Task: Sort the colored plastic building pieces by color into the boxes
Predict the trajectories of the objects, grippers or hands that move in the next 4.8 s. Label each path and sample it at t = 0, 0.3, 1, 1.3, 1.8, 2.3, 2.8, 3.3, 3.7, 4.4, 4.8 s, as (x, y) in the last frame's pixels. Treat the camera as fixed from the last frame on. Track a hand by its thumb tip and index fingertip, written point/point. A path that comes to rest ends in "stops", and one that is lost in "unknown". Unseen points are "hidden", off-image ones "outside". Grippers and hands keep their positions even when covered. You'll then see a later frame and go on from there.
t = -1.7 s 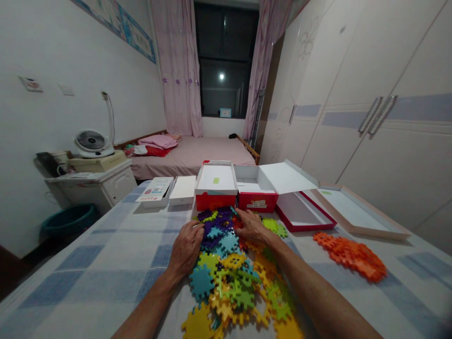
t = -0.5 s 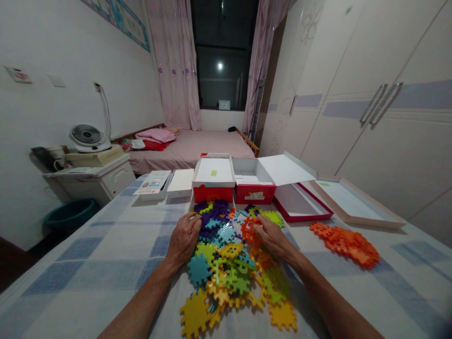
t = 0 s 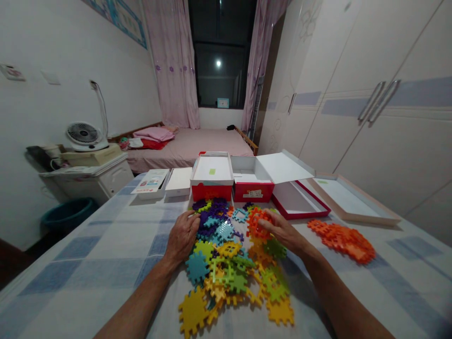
bunch of orange building pieces: (259, 223) (261, 222) (267, 215) (325, 225) hidden hidden hidden hidden hidden hidden hidden
orange building piece: hidden hidden (230, 212) (230, 212) (230, 212) (227, 217) (235, 211) (241, 206) (246, 202) (255, 210) (254, 208)
left hand: (197, 219)/(201, 217) (197, 219)/(201, 217) (198, 220)/(201, 217) (198, 220)/(200, 217) (197, 219)/(200, 217) (202, 221)/(204, 210) (195, 218)/(203, 220) (189, 215)/(196, 216) stops
right hand: (259, 220)/(257, 223) (261, 218)/(258, 221) (268, 211)/(268, 214) (320, 214)/(321, 219) (253, 211)/(248, 205) (232, 222)/(222, 212) (231, 200)/(221, 195) (232, 200)/(227, 195) (254, 201)/(252, 201) (285, 206)/(283, 202) (256, 212)/(259, 203)

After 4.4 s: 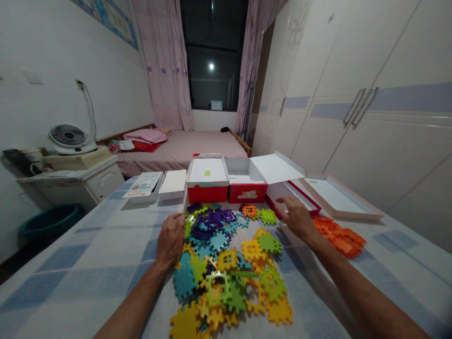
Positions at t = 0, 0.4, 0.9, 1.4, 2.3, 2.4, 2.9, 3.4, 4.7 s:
orange building piece: (249, 211) (249, 209) (322, 223) hidden hidden hidden hidden hidden hidden
left hand: (182, 219)/(189, 218) (182, 219)/(189, 219) (184, 218)/(190, 219) (185, 219)/(193, 219) (185, 218)/(190, 228) (185, 218)/(191, 227) (180, 217)/(188, 224) stops
right hand: (278, 206)/(277, 203) (251, 213)/(254, 204) (310, 219)/(312, 212) (199, 243)/(194, 219) (213, 242)/(208, 232) (229, 236)/(225, 229) (250, 231)/(250, 225) (250, 212)/(246, 209) (237, 213)/(235, 209)

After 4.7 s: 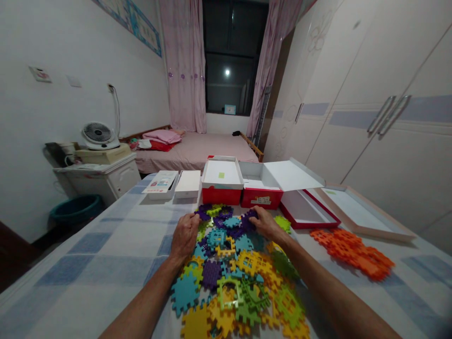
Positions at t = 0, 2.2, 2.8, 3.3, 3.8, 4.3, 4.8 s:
bunch of purple building pieces: (246, 222) (425, 279) stops
bunch of purple building pieces: hidden hidden (259, 214) (259, 214) (241, 207) (234, 211) (234, 211)
left hand: (197, 216)/(202, 223) (204, 222)/(204, 220) (200, 219)/(198, 213) (202, 224)/(201, 214) (197, 220)/(197, 215) (200, 222)/(201, 216) (207, 224)/(211, 223)
right hand: (250, 217)/(248, 214) (436, 259)/outside (262, 219)/(264, 210) (260, 218)/(260, 209) (237, 210)/(244, 207) (234, 218)/(235, 208) (232, 217)/(235, 212)

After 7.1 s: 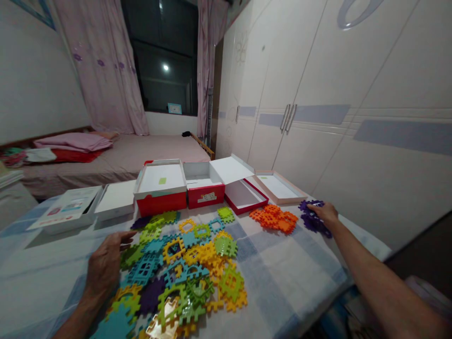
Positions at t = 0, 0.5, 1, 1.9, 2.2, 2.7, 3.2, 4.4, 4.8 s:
bunch of purple building pieces: (141, 223) (141, 223) (141, 223) (197, 224) (180, 245) (181, 244) (179, 243) (268, 207) (309, 214)
left hand: (118, 234)/(132, 235) (134, 238)/(135, 230) (126, 237)/(137, 234) (128, 237)/(137, 238) (131, 237)/(140, 239) stops
right hand: (306, 205)/(314, 207) (249, 201)/(247, 192) (142, 227)/(136, 225) (195, 224)/(197, 227) (180, 249)/(179, 243) (181, 255)/(175, 242) (179, 257)/(173, 238) (266, 206)/(267, 201) (314, 204)/(319, 205)

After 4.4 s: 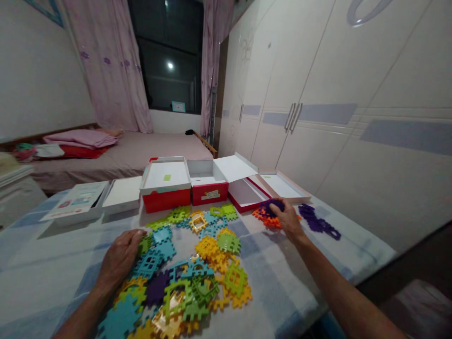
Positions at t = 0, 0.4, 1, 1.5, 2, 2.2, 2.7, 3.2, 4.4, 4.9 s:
bunch of purple building pieces: (273, 206) (313, 214) hidden hidden hidden hidden hidden hidden hidden hidden
bunch of purple building pieces: (157, 287) (157, 287) (157, 287) (157, 287) (158, 275) (165, 257) (153, 260) (180, 230) (199, 217) (275, 219)
left hand: (140, 232)/(146, 234) (140, 231)/(145, 233) (135, 230)/(137, 223) (135, 230)/(137, 222) (159, 240)/(158, 236) (158, 243)/(155, 243) (134, 229)/(135, 232) (140, 231)/(141, 228) (160, 240)/(165, 235) (141, 235)/(145, 229)
right hand: (271, 204)/(272, 200) (319, 204)/(324, 205) (170, 286)/(156, 280) (187, 231)/(183, 229) (156, 286)/(162, 268) (172, 252)/(175, 248) (159, 257)/(160, 252) (179, 234)/(177, 230) (196, 216)/(199, 211) unknown

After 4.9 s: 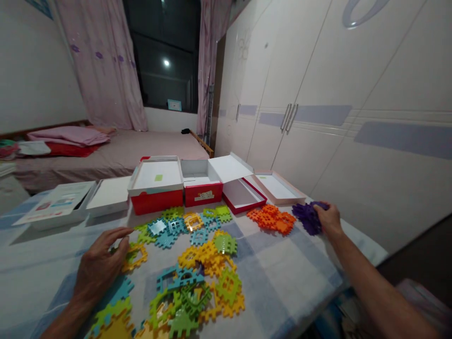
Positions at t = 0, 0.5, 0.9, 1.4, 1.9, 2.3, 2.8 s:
bunch of purple building pieces: (270, 221) (317, 221) hidden hidden hidden hidden hidden
purple building piece: (200, 269) (200, 269) (200, 269) (200, 269) (193, 260) (205, 228) (179, 277)
left hand: (128, 239)/(133, 233) (137, 236)/(139, 230) (139, 236)/(142, 232) (138, 236)/(142, 233) (138, 236)/(143, 234) (138, 237)/(143, 234) (134, 235)/(141, 235)

